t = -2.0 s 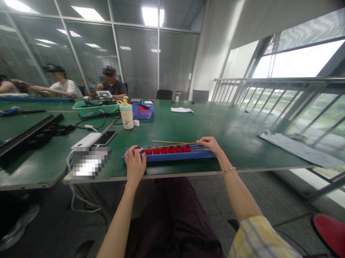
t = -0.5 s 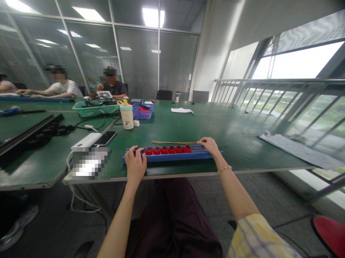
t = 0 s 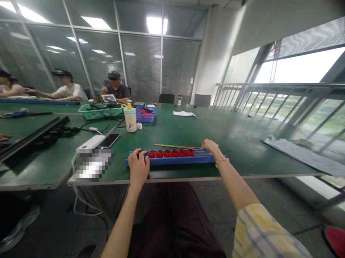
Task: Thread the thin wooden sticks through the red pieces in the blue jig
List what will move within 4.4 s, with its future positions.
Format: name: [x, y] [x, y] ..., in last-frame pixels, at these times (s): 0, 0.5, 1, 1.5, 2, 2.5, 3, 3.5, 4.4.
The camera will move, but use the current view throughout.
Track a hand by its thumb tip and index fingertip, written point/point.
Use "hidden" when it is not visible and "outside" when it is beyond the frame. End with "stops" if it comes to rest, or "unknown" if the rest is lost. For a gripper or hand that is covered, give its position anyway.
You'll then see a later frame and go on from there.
right hand: [200, 149]/[203, 149] [200, 150]/[199, 146] [202, 149]/[200, 148] [203, 149]/[200, 150] [201, 150]/[200, 151] [203, 150]/[200, 152] [200, 146]/[198, 146] [200, 142]/[197, 145] [210, 149]/[207, 150]

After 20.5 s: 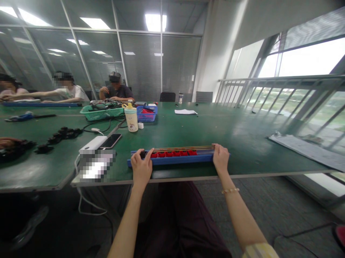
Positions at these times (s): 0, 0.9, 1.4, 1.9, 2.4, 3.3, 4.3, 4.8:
right hand: [218, 146]/[212, 145] [225, 150]/[223, 142] [227, 148]/[229, 144] [226, 149]/[228, 145] [223, 150]/[225, 146] [222, 151]/[222, 146] [220, 146]/[220, 143] [214, 135]/[213, 137]

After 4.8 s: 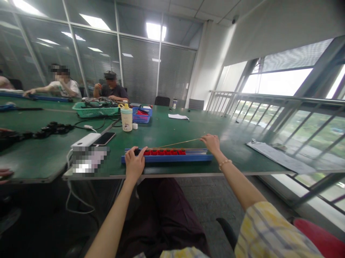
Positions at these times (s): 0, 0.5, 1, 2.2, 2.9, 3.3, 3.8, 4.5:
right hand: [201, 137]/[201, 139] [196, 147]/[197, 144] [201, 147]/[196, 149] [205, 142]/[199, 140] [197, 148]/[195, 145] [195, 148]/[194, 148] [200, 147]/[199, 149] [200, 146]/[198, 151]

